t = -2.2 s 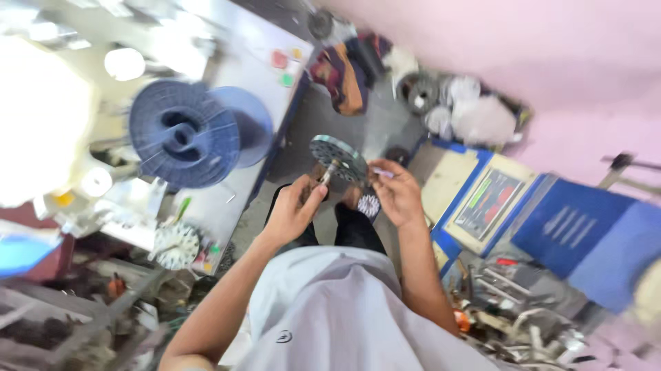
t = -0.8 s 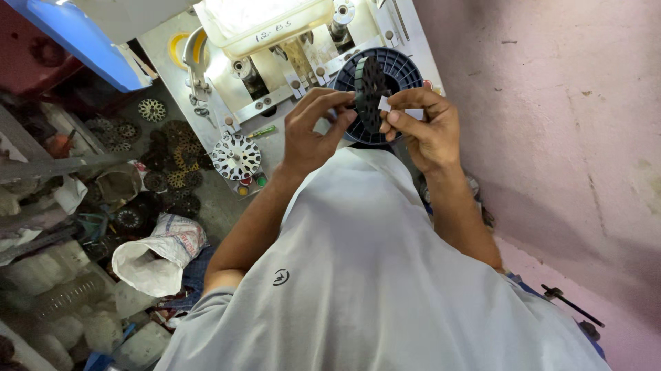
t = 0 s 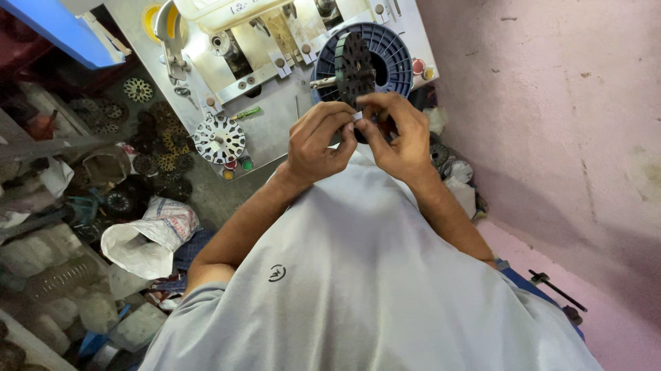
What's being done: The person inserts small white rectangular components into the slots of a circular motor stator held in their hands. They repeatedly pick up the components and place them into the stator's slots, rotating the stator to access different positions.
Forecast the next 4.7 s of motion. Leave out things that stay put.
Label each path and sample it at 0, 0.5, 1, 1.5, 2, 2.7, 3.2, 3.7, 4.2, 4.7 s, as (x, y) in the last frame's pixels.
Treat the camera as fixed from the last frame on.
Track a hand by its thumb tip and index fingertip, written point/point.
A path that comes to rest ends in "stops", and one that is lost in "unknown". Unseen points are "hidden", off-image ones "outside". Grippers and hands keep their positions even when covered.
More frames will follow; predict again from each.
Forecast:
dark slotted motor stator with shaft: (353, 68) (351, 75) (353, 79) (359, 83) (360, 70) (360, 70) (364, 87) (367, 93) (383, 95) (366, 101)
small white insulation paper piece: (357, 116) (356, 80) (358, 82) (360, 87) hidden hidden hidden hidden hidden hidden
small white insulation paper piece: hidden hidden hidden hidden (388, 108) (364, 114) (376, 72) (378, 90) (392, 101) hidden
left hand: (350, 123)/(351, 118) (338, 88)/(337, 76) (339, 90)/(341, 78) (345, 93)/(343, 81) (380, 107)/(381, 96) (359, 117)/(360, 113) (392, 131)/(363, 34) (391, 136)/(371, 55) (418, 129)/(376, 55) (395, 140)/(371, 61)
right hand: (362, 121)/(365, 107) (362, 82)/(361, 73) (365, 85)/(367, 65) (375, 85)/(372, 65) (409, 100)/(388, 75) (369, 116)/(374, 108) (382, 75)/(380, 62) (385, 93)/(384, 77) (429, 60)/(432, 50) (423, 91)/(421, 84)

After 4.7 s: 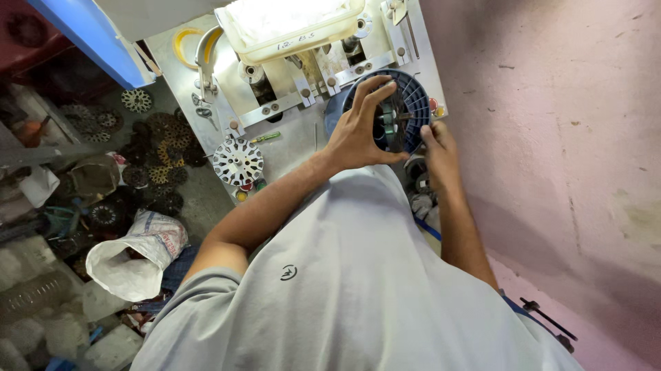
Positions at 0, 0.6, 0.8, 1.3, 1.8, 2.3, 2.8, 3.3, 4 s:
dark slotted motor stator with shaft: (387, 118) (401, 103) stops
bunch of white insulation paper pieces: hidden hidden hidden hidden hidden outside (425, 70) (431, 145) hidden
left hand: (406, 158)/(393, 84) (328, 60)/(313, 34) (353, 87)/(340, 75) (440, 229)/(420, 226) (393, 127)/(388, 114) outside (347, 49)/(347, 47) (398, 120)/(398, 117) (393, 118)/(398, 115)
right hand: (431, 118)/(428, 111) (318, 12)/outside (329, 7)/outside outside outside outside (449, 46)/(436, 55) (403, 128)/(409, 120) (404, 120)/(412, 107)

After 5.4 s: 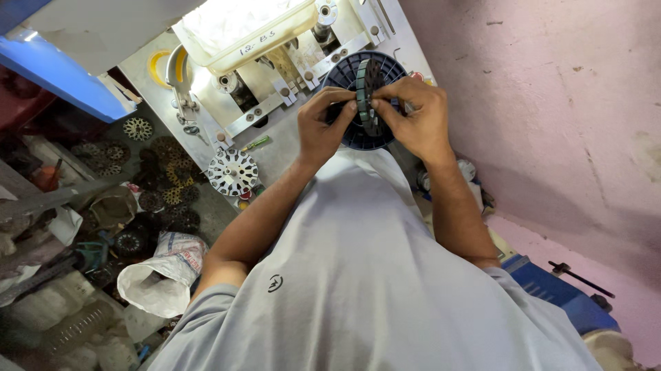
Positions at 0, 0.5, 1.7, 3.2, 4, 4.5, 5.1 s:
bunch of white insulation paper pieces: hidden (399, 126) (412, 139) hidden (394, 137) (400, 124) (408, 129)
small white insulation paper piece: hidden hidden hidden hidden hidden (371, 105) (383, 123)
left hand: (354, 104)/(354, 96) (385, 130)/(388, 116) (370, 131)/(365, 123) (380, 133)/(359, 70) (386, 127)/(384, 124) (367, 108)/(362, 104) (374, 128)/(372, 114)
right hand: (377, 101)/(378, 93) (426, 72)/(373, 81) (378, 130)/(382, 122) (379, 100)/(379, 91) (424, 81)/(380, 107) (384, 119)/(383, 111) (390, 120)/(392, 109)

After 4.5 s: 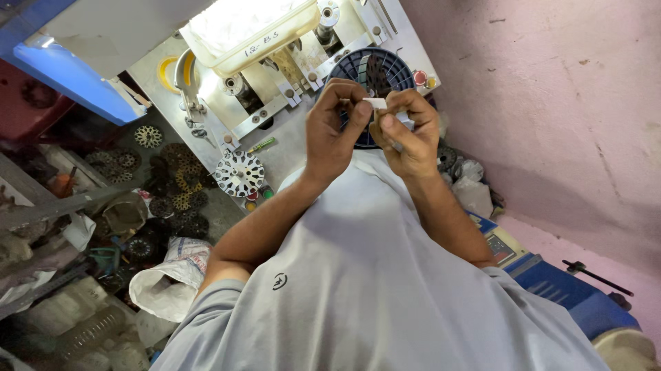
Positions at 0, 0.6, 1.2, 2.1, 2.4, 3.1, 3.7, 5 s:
dark slotted motor stator with shaft: (372, 79) (372, 79) (372, 79) (373, 97) (375, 97) (370, 88) (378, 82) (373, 100)
bunch of white insulation paper pieces: (404, 122) (412, 127) (420, 133) (422, 110) (422, 103) (402, 126) (425, 123) hidden
small white insulation paper piece: (375, 103) (386, 121) (385, 127) (381, 102) (379, 95) hidden hidden hidden
left hand: (370, 105)/(365, 102) (378, 126)/(376, 112) (382, 128)/(378, 123) (399, 134)/(370, 71) (399, 137)/(368, 68) (388, 123)/(387, 116) (380, 111)/(377, 107) (395, 134)/(371, 67)
right hand: (388, 117)/(387, 109) (393, 118)/(396, 108) (389, 127)/(392, 122) (385, 96)/(383, 88) (387, 97)/(389, 84) (372, 130)/(388, 71) (391, 110)/(397, 104) (388, 96)/(386, 88)

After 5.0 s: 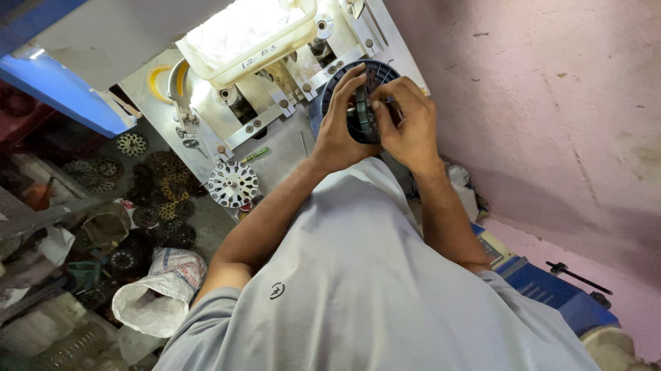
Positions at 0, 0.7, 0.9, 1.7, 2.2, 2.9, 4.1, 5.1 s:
dark slotted motor stator with shaft: (366, 106) (370, 101) (371, 102) (369, 84) (369, 84) (369, 84) (369, 103) (366, 86)
bunch of white insulation paper pieces: hidden hidden hidden (397, 140) (396, 138) (396, 134) (402, 110) hidden
small white insulation paper piece: hidden hidden hidden hidden (379, 121) (365, 122) (375, 105) hidden
left hand: (386, 138)/(362, 73) (362, 115)/(353, 87) (357, 109)/(354, 103) (386, 137)/(386, 132) (373, 127)/(366, 114) (357, 129)/(359, 127) (394, 142)/(364, 70) (364, 117)/(364, 106)
right hand: (380, 102)/(378, 94) (379, 102)/(380, 94) (383, 97)/(380, 88) (423, 82)/(386, 116) (387, 120)/(390, 114) (370, 126)/(371, 117) (378, 102)/(379, 92) (379, 115)/(383, 109)

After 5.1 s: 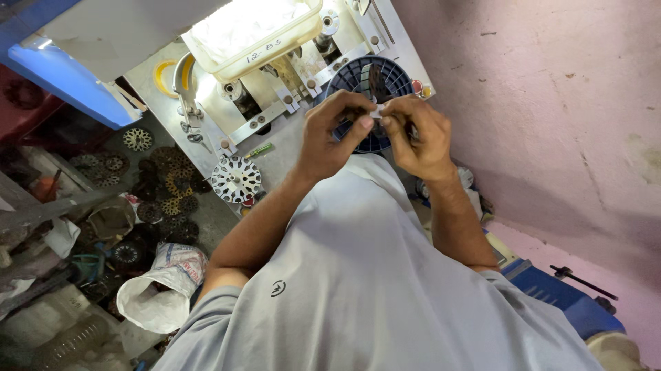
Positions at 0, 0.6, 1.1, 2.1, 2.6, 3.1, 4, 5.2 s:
dark slotted motor stator with shaft: (373, 83) (373, 83) (372, 103) (371, 99) (375, 79) (375, 79) (375, 79) (373, 103)
bunch of white insulation paper pieces: hidden hidden hidden hidden (407, 136) (405, 138) (423, 129) hidden
small white insulation paper piece: (377, 111) (375, 116) (379, 88) hidden hidden hidden hidden hidden
small white insulation paper piece: hidden hidden hidden hidden hidden hidden (383, 114) (381, 99)
left hand: (370, 117)/(370, 105) (369, 119)/(366, 119) (394, 143)/(368, 60) (394, 132)/(386, 90) (398, 137)/(396, 129) (390, 131)/(395, 125) (376, 115)/(374, 107) (397, 134)/(377, 72)
right hand: (386, 114)/(390, 109) (379, 120)/(384, 113) (384, 91)/(384, 80) (402, 94)/(383, 78) (436, 80)/(386, 101) (425, 82)/(388, 110) (392, 112)/(396, 105) (390, 98)/(386, 89)

